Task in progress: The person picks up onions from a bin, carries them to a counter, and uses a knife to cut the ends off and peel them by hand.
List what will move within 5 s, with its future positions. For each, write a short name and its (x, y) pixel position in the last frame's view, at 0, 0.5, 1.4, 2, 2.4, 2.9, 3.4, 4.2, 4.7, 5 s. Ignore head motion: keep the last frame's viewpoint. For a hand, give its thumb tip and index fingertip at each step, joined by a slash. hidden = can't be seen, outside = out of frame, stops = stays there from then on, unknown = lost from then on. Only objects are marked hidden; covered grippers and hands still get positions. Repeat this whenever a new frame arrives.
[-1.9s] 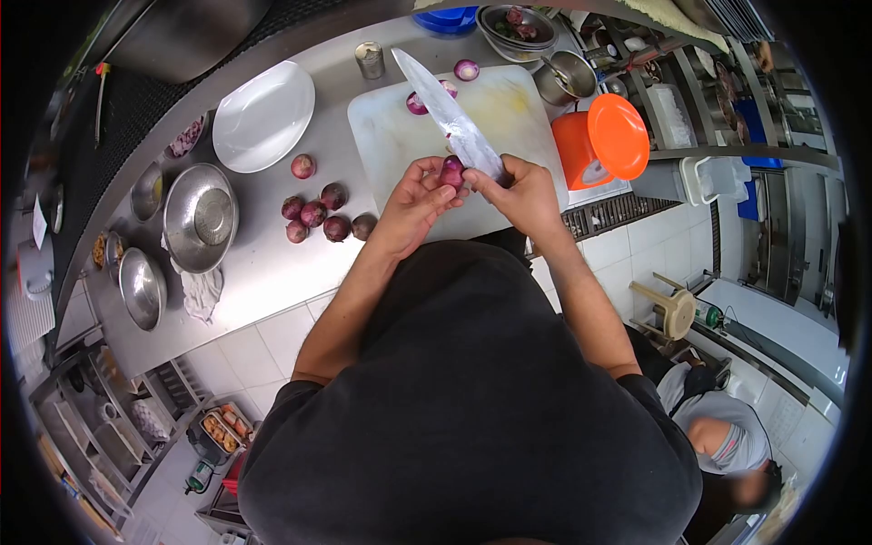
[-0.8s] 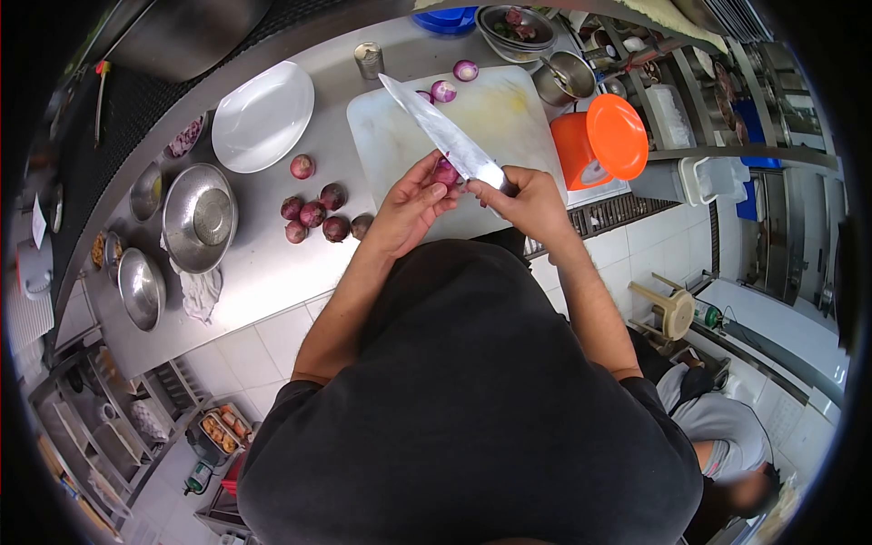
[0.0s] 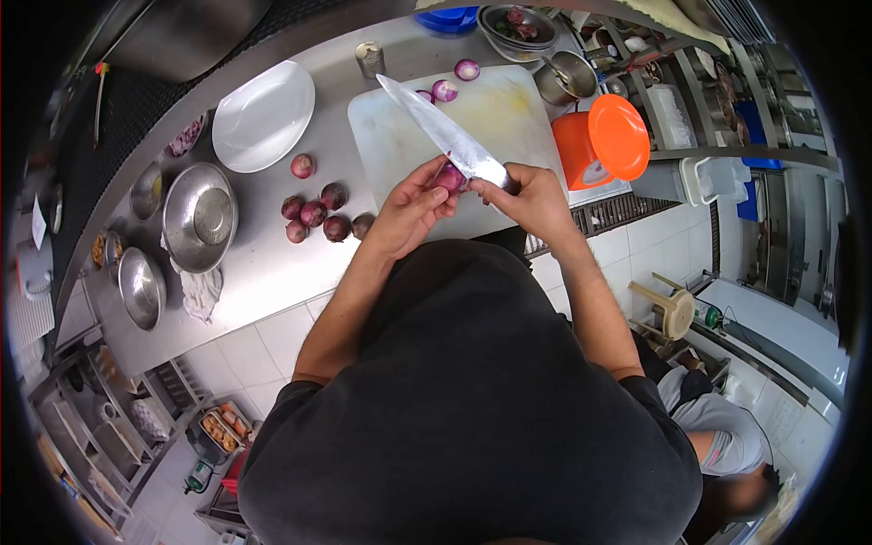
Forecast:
left hand: (440, 192)/(451, 158) (446, 194)/(455, 161) (446, 198)/(456, 168) (459, 199)/(455, 162) (460, 197)/(455, 162) (451, 196)/(446, 149) (454, 203)/(455, 162) (442, 200)/(456, 171) (434, 190)/(448, 164) (422, 184)/(447, 162)
right hand: (473, 190)/(488, 190) (475, 190)/(491, 194) (473, 199)/(497, 197) (469, 193)/(488, 200) (468, 195)/(487, 203) (476, 190)/(497, 198) (474, 202)/(500, 196) (474, 195)/(491, 204) (475, 203)/(491, 211) (480, 201)/(497, 205)

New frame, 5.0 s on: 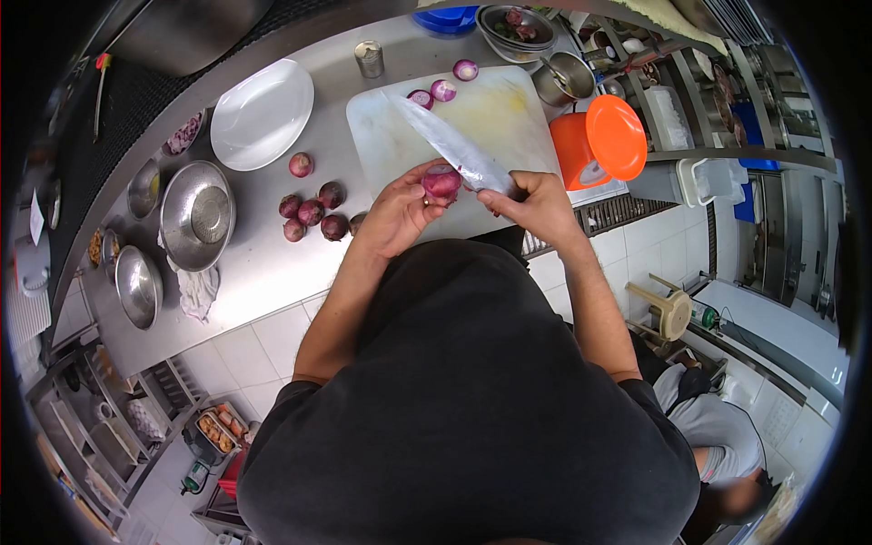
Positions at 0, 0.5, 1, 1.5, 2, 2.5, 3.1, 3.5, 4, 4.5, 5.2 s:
chef's knife with yellow handle: (455, 150) (451, 159) (451, 158) (446, 150) (460, 150) (457, 149) (458, 147) (454, 150) (458, 152) (449, 154) (467, 134)
red onion: (440, 181) (439, 188) (439, 187) (438, 179) (416, 169) (415, 184) (441, 197) (424, 188) (422, 186) (443, 202) (428, 180)
left hand: (420, 183)/(445, 161) (416, 179)/(442, 163) (417, 179)/(442, 165) (421, 176)/(436, 169) (419, 176)/(406, 159) (422, 201)/(412, 156) (446, 217)/(448, 175) (434, 203)/(433, 167) (432, 202)/(429, 166) (447, 223)/(452, 172) (423, 190)/(432, 163)
right hand: (479, 200)/(495, 204) (475, 205)/(497, 206) (478, 205)/(500, 203) (467, 199)/(491, 199) (473, 191)/(492, 204) (487, 174)/(493, 188) (468, 182)/(498, 192) (474, 188)/(494, 189) (468, 187)/(502, 193) (480, 185)/(499, 191) (489, 177)/(505, 192)

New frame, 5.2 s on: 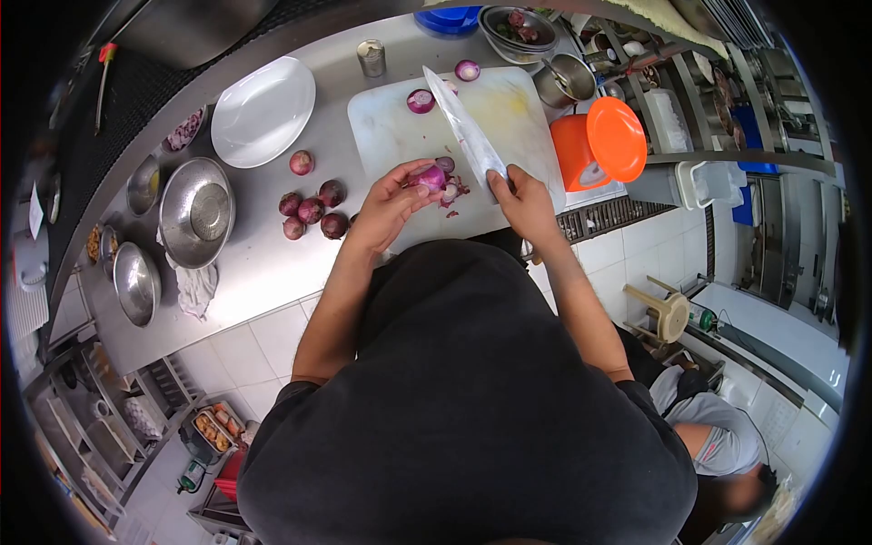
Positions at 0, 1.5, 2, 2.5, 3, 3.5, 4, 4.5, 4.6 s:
chef's knife with yellow handle: (469, 134) (437, 143) (437, 145) (439, 140) (458, 141) (459, 156) (476, 156) (501, 196) (491, 196)
red onion: (429, 178) (434, 183) (436, 188) (442, 188) (393, 168) (388, 174) (383, 180) stops
bunch of onion peels: (451, 183) (451, 183) (451, 183) (451, 183) (451, 183) (451, 183) (450, 176) (466, 185) (471, 185)
left hand: (424, 189)/(433, 162) (449, 199)/(438, 163) (452, 203)/(439, 168) (423, 184)/(441, 166) (395, 175)/(382, 155) (413, 195)/(408, 157) (451, 219)/(459, 186) (482, 185)/(459, 140) (486, 183)/(464, 138)
right hand: (490, 177)/(506, 192) (455, 195)/(490, 196) (456, 194)/(490, 200) (461, 192)/(485, 196) (472, 186)/(500, 195) (489, 203)/(495, 188) (505, 208)/(506, 198) (516, 236)/(520, 245) (506, 236)/(511, 244)

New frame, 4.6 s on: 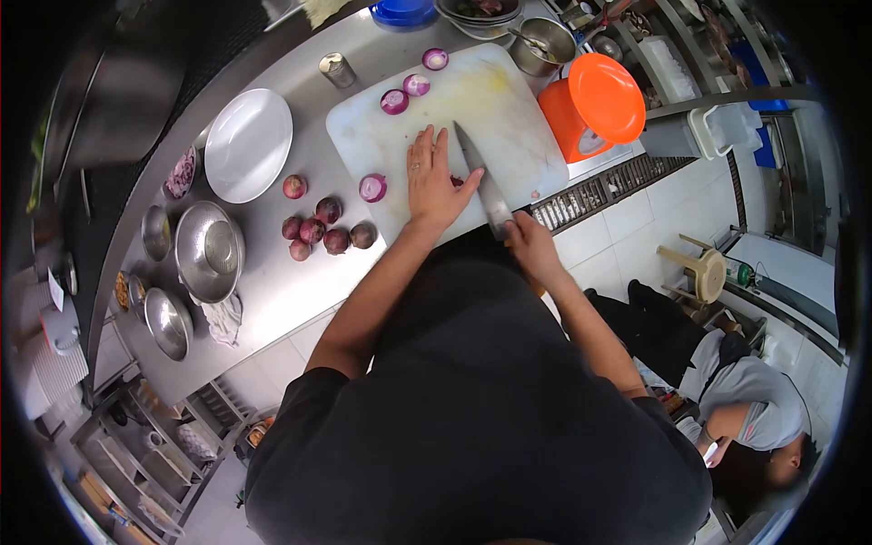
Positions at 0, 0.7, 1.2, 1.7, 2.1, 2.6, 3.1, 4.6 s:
chef's knife with yellow handle: (485, 184) (480, 198) (527, 120) (525, 170) (517, 161) (570, 230) (491, 192) (487, 164)
red onion: (372, 188) (372, 188) (372, 188) (372, 188) (372, 187) (371, 144) stops
red onion: (362, 234) (362, 234) (362, 234) (362, 234) (362, 234) (362, 234) (362, 234) (453, 157)
bunch of onion peels: (454, 180) hidden hidden (478, 6) stops
left hand: (475, 171)/(442, 131) (464, 130)/(473, 98) outside (506, 125)/(503, 88) (378, 198)/(363, 163) (380, 156)/(364, 121) (343, 176)/(322, 148) (459, 165)/(448, 144)
right hand: (507, 223)/(515, 230) (485, 209)/(494, 216) (537, 165)/(541, 172) (536, 225)/(539, 215) (533, 210)/(540, 204) (578, 253)/(580, 232) (531, 230)/(524, 214) (520, 218)/(530, 210)

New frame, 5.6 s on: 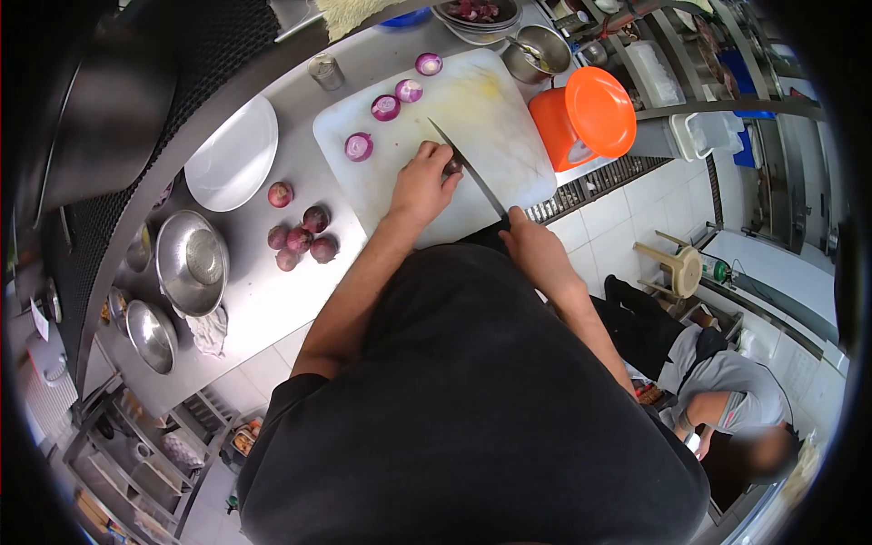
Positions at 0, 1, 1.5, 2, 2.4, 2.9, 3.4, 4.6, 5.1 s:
chef's knife with yellow handle: (476, 176) (465, 171) (465, 172) (465, 172) (467, 171) (479, 169) (477, 189) (478, 197) (470, 187)
right hand: (505, 234)/(516, 226) (488, 225)/(499, 218) (488, 225)/(499, 217) (488, 224)/(500, 216) (490, 224)/(502, 218) (499, 225)/(513, 221) (511, 246)/(523, 243) (519, 257)/(530, 250) (507, 243)/(516, 234)

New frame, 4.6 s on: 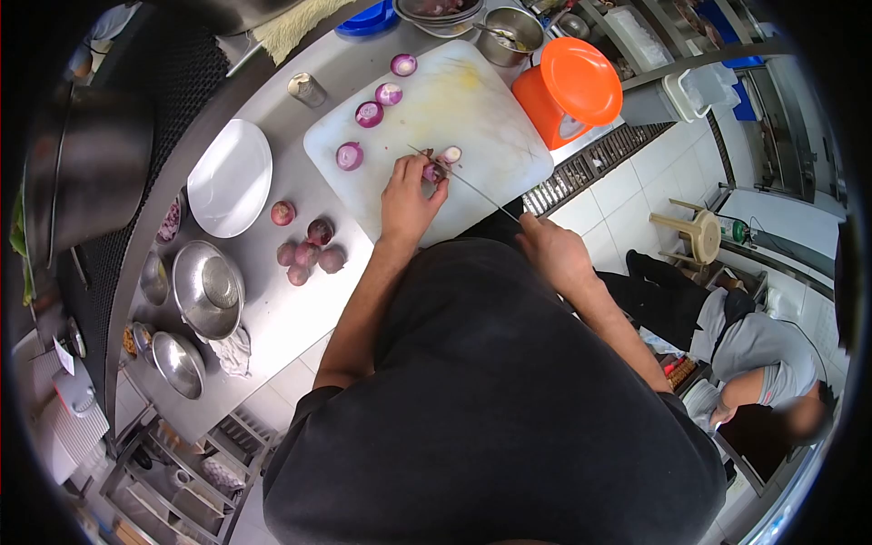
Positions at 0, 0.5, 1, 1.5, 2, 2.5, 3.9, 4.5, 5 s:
chef's knife with yellow handle: (471, 187) (462, 177) (454, 176) (456, 173) (473, 158) (441, 129) (439, 115) (438, 120) (430, 140)
red onion: (433, 172) (435, 172) (433, 171) (405, 174) (418, 172) (424, 175) (445, 175) (445, 184) (443, 189)
left hand: (441, 181)/(427, 158) (442, 181)/(429, 159) (442, 181)/(429, 155) (410, 185)/(398, 158) (403, 179)/(421, 154) (403, 186)/(437, 159) (435, 182)/(445, 157) (437, 199)/(443, 161) (443, 206)/(446, 165)
right hand: (522, 241)/(532, 231) (507, 228)/(515, 218) (492, 223)/(501, 212) (494, 219)/(506, 216) (516, 207)/(525, 209) (471, 204)/(507, 196) (463, 184)/(494, 182) (457, 202)/(500, 191) (464, 208)/(505, 200)

